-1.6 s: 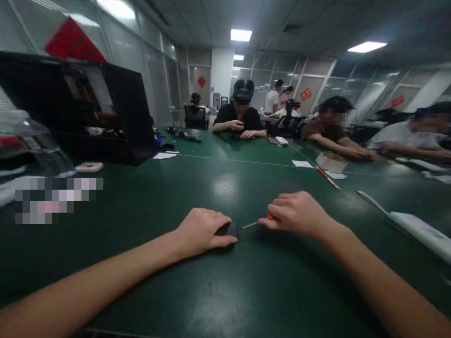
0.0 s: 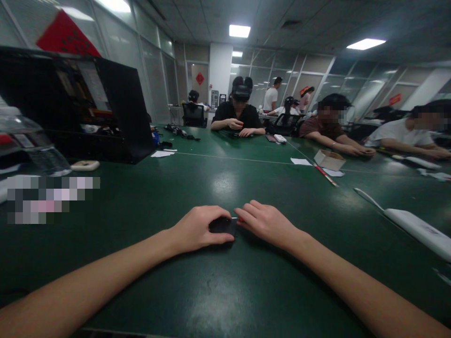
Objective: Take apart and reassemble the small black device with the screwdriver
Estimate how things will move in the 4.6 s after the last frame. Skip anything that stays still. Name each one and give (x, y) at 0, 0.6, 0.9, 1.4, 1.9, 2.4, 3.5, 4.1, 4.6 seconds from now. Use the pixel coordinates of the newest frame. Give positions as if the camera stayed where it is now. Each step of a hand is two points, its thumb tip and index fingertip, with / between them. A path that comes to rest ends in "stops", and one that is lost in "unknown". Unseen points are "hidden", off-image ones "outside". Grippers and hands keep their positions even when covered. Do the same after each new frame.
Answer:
orange and black screwdriver: (238, 219) (231, 219) (233, 217) (242, 212) (228, 205) stops
black device body with green circuit board: (222, 229) (222, 236) (222, 236) (222, 236) (219, 226) (215, 224) (223, 219) (223, 225) (221, 226)
flat black device cover: (222, 224) (218, 224) (220, 224) (216, 162) (205, 134) (190, 193) (208, 207) (216, 221) (218, 221)
left hand: (232, 240)/(232, 222) (214, 236)/(219, 219) (217, 235)/(223, 217) (211, 167)/(215, 170) (194, 124)/(212, 139) (184, 184)/(200, 196) (200, 218)/(209, 202) (213, 229)/(217, 211) (215, 230)/(217, 209)
right hand: (239, 222)/(239, 216) (238, 220)/(232, 218) (239, 220)/(232, 217) (245, 216)/(245, 215) (230, 234)/(232, 215) (223, 240)/(226, 215) (230, 235)/(233, 216) (230, 236)/(232, 217) (228, 240)/(235, 215)

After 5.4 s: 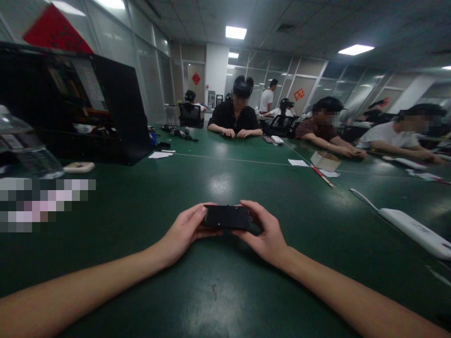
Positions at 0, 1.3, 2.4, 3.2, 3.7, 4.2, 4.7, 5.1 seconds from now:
black device body with green circuit board: (228, 221) (219, 230) (217, 234) (222, 233) (225, 223) (227, 226) (223, 229) (223, 228)
flat black device cover: (227, 216) (219, 226) (218, 230) (224, 230) (231, 221) (237, 226) (233, 231) (234, 231)
left hand: (207, 208)/(217, 207) (217, 226)/(215, 213) (220, 228)/(222, 211) (233, 231)/(235, 232) (238, 249)/(238, 233) (239, 248)/(239, 234) (233, 243)/(231, 209) (232, 242)/(231, 210)
right hand: (235, 231)/(240, 202) (227, 232)/(223, 213) (218, 252)/(217, 240) (220, 245)/(215, 234) (224, 232)/(218, 229) (229, 227)/(216, 233) (230, 232)/(217, 242) (230, 234)/(218, 238)

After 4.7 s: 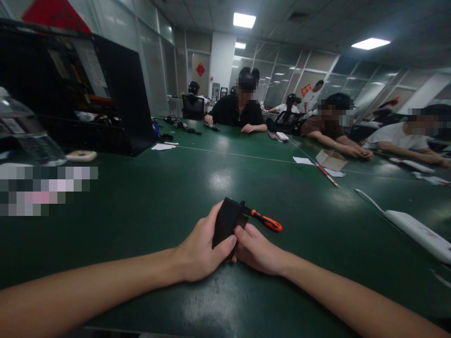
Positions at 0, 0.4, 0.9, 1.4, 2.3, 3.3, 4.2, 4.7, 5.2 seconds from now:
orange and black screwdriver: (262, 220) (262, 220) (262, 220) (256, 214) (275, 224) (247, 215) (251, 243) stops
black device body with green circuit board: (227, 224) (227, 224) (233, 220) (222, 207) (213, 200) (203, 187) (206, 189) stops
flat black device cover: (239, 227) (240, 227) (246, 227) (223, 205) (216, 199) (208, 187) (213, 195) stops
left hand: (239, 239)/(237, 205) (237, 239)/(237, 206) (243, 247)/(246, 221) (229, 208)/(231, 213) (222, 199)/(220, 207) (215, 194)/(207, 193) (216, 203)/(204, 196) (217, 201)/(207, 193) (217, 203)/(209, 193)
right hand: (236, 228)/(221, 237) (236, 230)/(223, 233) (234, 231)/(227, 222) (250, 219)/(254, 210) (269, 223)/(271, 220) (249, 216)/(245, 227) (236, 224)/(237, 239) (236, 222)/(234, 239) (236, 223)/(228, 230)

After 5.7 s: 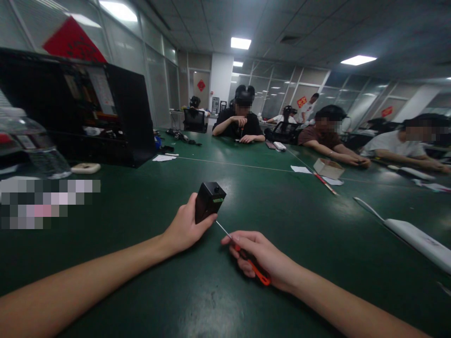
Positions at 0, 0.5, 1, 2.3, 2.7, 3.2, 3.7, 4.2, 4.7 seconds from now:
orange and black screwdriver: (245, 255) (241, 256) (242, 255) (242, 257) (243, 258) (241, 266) (239, 263) (236, 276) (245, 258)
black device body with green circuit board: (208, 202) (211, 204) (212, 204) (213, 205) stops
flat black device cover: (214, 207) (217, 207) (217, 207) (218, 209) (219, 210) stops
left hand: (216, 213)/(207, 204) (217, 215)/(208, 208) (218, 216)/(208, 209) stops
right hand: (231, 234)/(223, 243) (230, 238)/(219, 232) (231, 235)/(220, 229) (235, 238)/(222, 241) (229, 249)/(221, 235) (229, 251)/(218, 236) (231, 246)/(217, 229) (223, 267)/(227, 255) (235, 236)/(224, 246)

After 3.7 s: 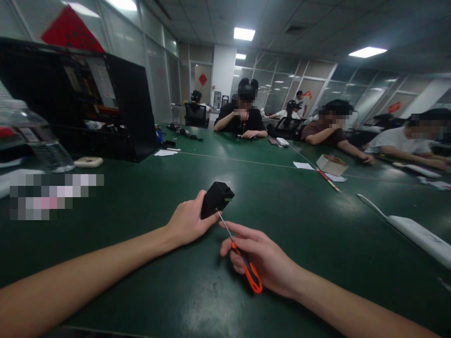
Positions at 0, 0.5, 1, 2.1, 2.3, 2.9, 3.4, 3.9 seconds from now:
orange and black screwdriver: (241, 255) (238, 267) (247, 251) (243, 227) (246, 221) (243, 225) (234, 219) (251, 222)
black device body with green circuit board: (216, 199) (218, 202) (217, 201) (221, 216) (225, 219) (224, 236) stops
flat black device cover: (222, 205) (224, 207) (223, 207) (223, 213) (226, 215) (224, 232) (224, 232) (222, 228)
left hand: (220, 212)/(208, 206) (221, 215)/(210, 207) (221, 214)/(209, 207) (232, 230)/(229, 210) (223, 221)/(219, 193) (231, 249)/(235, 223) (230, 245)/(230, 222) (228, 238)/(226, 222)
right hand: (233, 239)/(219, 223) (225, 259)/(229, 247) (237, 229)/(226, 239) (228, 234)/(225, 222) (235, 224)/(230, 218) (233, 227)/(232, 228) (239, 221)/(233, 226) (261, 218)/(255, 218)

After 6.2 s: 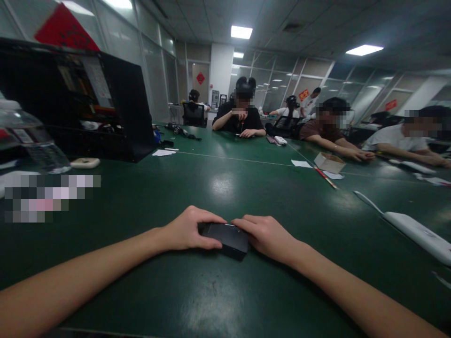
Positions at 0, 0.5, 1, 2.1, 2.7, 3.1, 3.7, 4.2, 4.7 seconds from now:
orange and black screwdriver: (232, 225) (257, 211) (264, 219) stops
black device body with green circuit board: (228, 245) (228, 245) (228, 245) (218, 241) (225, 225) (230, 232) (230, 231) (230, 225) (229, 229)
flat black device cover: (226, 236) (222, 207) (203, 184) (200, 182) (208, 188) (228, 223) (228, 219) (228, 211) (229, 218)
left hand: (219, 249)/(228, 225) (217, 213)/(221, 204) (201, 185)/(211, 189) (193, 184)/(211, 185) (203, 190)/(219, 193) (222, 232)/(229, 212) (223, 227)/(227, 208) (222, 215)/(225, 204) (222, 224)/(227, 207)
right hand: (246, 230)/(231, 224) (254, 216)/(256, 215) (245, 220)/(244, 217) (229, 250)/(222, 220) (236, 223)/(227, 215) (235, 225)/(227, 217) (238, 218)/(229, 217) (246, 206)/(229, 209) (241, 212)/(230, 213)

